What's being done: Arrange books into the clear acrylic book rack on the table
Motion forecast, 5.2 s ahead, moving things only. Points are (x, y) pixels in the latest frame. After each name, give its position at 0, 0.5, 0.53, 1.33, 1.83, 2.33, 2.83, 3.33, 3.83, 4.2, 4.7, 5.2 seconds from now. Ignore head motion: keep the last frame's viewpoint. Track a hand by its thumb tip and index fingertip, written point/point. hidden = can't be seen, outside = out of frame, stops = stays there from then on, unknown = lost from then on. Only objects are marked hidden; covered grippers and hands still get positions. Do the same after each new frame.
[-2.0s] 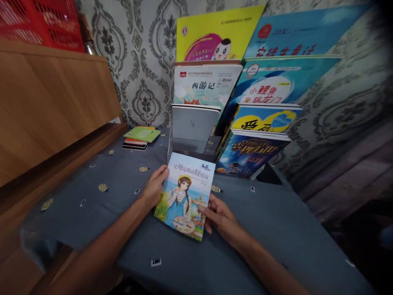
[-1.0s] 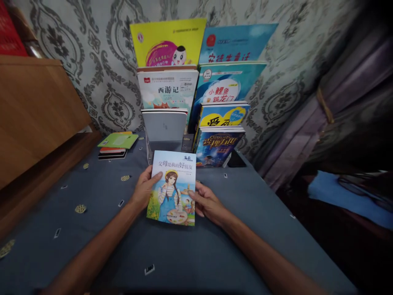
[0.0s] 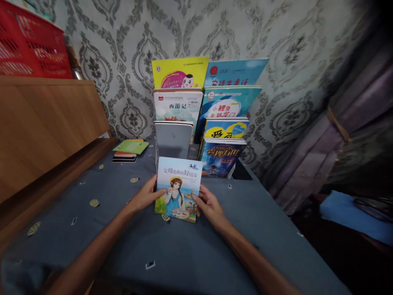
blue book with girl in straw hat on cover: (178, 188) (175, 182) (174, 182) (171, 166) (174, 167) (180, 194) (181, 202) (180, 203) (181, 202) (182, 206) (180, 182) (172, 169)
left hand: (169, 190)/(170, 175) (158, 186)/(163, 180) (158, 187)/(162, 181) (160, 170)/(163, 160) (164, 171)/(166, 162) (171, 208)/(189, 198) (182, 207)/(184, 198) (181, 197)/(186, 187) (197, 234)/(202, 210) (175, 221)/(186, 208) (164, 188)/(169, 184) unknown
right hand: (191, 195)/(187, 183) (190, 185)/(184, 180) (190, 186)/(184, 182) (187, 166)/(185, 165) (188, 169)/(184, 165) (189, 175)/(183, 172) (195, 187)/(189, 180) (201, 174)/(190, 179) (201, 174)/(189, 179) (196, 181)/(189, 188) (184, 187)/(180, 179) (180, 175)/(179, 175)

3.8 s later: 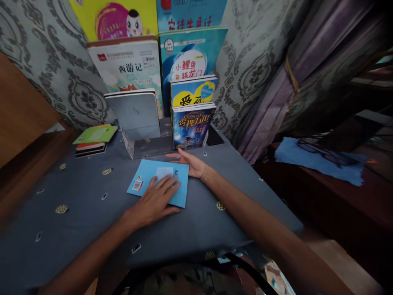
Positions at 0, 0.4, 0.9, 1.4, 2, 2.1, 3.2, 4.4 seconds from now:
blue book with girl in straw hat on cover: (160, 182) (161, 186) (155, 163) (144, 152) (133, 106) (134, 106) (141, 117) (140, 117)
left hand: (178, 206)/(181, 183) (157, 201)/(165, 186) (135, 174)/(142, 169) unknown
right hand: (176, 149)/(165, 157) (171, 157)/(165, 166) (159, 167)/(155, 160) (153, 156)/(153, 156) (148, 110)/(147, 109) (148, 109)/(147, 109) (155, 119)/(155, 117) (157, 123)/(153, 120)

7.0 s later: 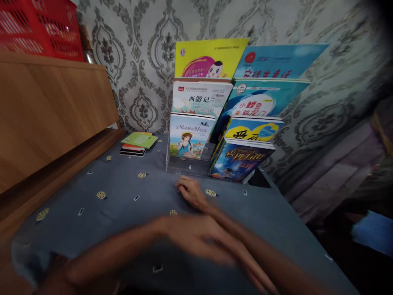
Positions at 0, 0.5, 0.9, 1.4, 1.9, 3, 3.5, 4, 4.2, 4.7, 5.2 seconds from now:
green book with guitar-playing boy on cover: (139, 140) (141, 138) (141, 140) (140, 170) (151, 202) (198, 216) (237, 214) (228, 202) (232, 229) (224, 237) (219, 235)
left hand: (216, 230)/(233, 243) (150, 151)/(148, 144) (144, 149)/(145, 147) (137, 186)/(143, 180) (187, 235)/(186, 219) (179, 192)/(181, 185) (210, 189)/(209, 192) (207, 189)/(207, 192) (204, 186)/(200, 190) (196, 203)/(198, 197) (195, 204)/(197, 199)
right hand: (181, 187)/(175, 190) (183, 187)/(176, 188) (183, 186)/(176, 188) (183, 187)/(176, 188) (175, 194)/(166, 191) (213, 205)/(205, 202) (237, 212)/(226, 208) (235, 216)/(224, 211) (233, 215)/(224, 213) (223, 217)/(214, 213) (224, 208)/(212, 196)

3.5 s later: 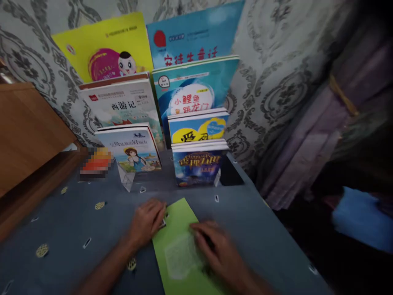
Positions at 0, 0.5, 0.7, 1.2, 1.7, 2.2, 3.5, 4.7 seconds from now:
green book with guitar-playing boy on cover: (183, 254) (177, 234) (179, 279) outside (170, 287) (173, 282) (166, 282) (162, 245)
left hand: (166, 213)/(169, 214) (165, 212)/(169, 213) (163, 208)/(163, 211) (153, 234)/(157, 224) (152, 236)/(157, 226) (156, 228)/(163, 218) outside/(209, 284) (142, 211)/(149, 200)
right hand: (198, 236)/(188, 232) (198, 240)/(187, 236) (192, 244)/(184, 241) (181, 249)/(172, 245) (188, 231)/(175, 217) (191, 224)/(180, 211) (189, 227)/(180, 211) (173, 230)/(165, 219)

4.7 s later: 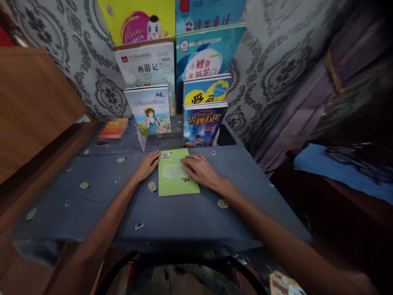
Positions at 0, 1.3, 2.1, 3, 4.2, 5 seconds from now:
green book with guitar-playing boy on cover: (177, 172) (176, 171) (176, 173) (176, 171) (172, 169) (172, 159)
left hand: (158, 159)/(162, 154) (157, 160)/(162, 155) (184, 158)/(189, 154) (181, 198)/(185, 181) (178, 181)/(183, 174) (182, 172)/(185, 163)
right hand: (183, 167)/(177, 162) (187, 171)/(182, 165) (190, 171)/(182, 166) (193, 169)/(188, 165) (170, 199)/(167, 198) (189, 172)/(186, 166)

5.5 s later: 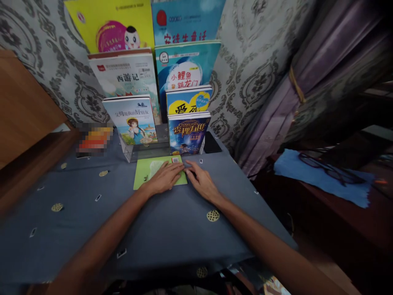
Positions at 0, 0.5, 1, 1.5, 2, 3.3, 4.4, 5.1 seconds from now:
green book with guitar-playing boy on cover: (160, 172) (160, 172) (159, 172) (160, 172) (159, 171) (152, 181) (150, 190) (151, 191)
left hand: (180, 175)/(185, 168) (148, 176)/(153, 169) (135, 192)/(141, 185) (143, 190)/(152, 178) (141, 184)/(152, 179) (139, 168)/(141, 171) (168, 186)/(163, 178) (162, 184)/(156, 186)
right hand: (188, 171)/(183, 162) (182, 178)/(179, 171) (178, 183)/(177, 176) (176, 187)/(174, 178) (165, 190)/(162, 181) (168, 168)/(168, 173) (176, 167)/(174, 167) (171, 174)/(167, 170)

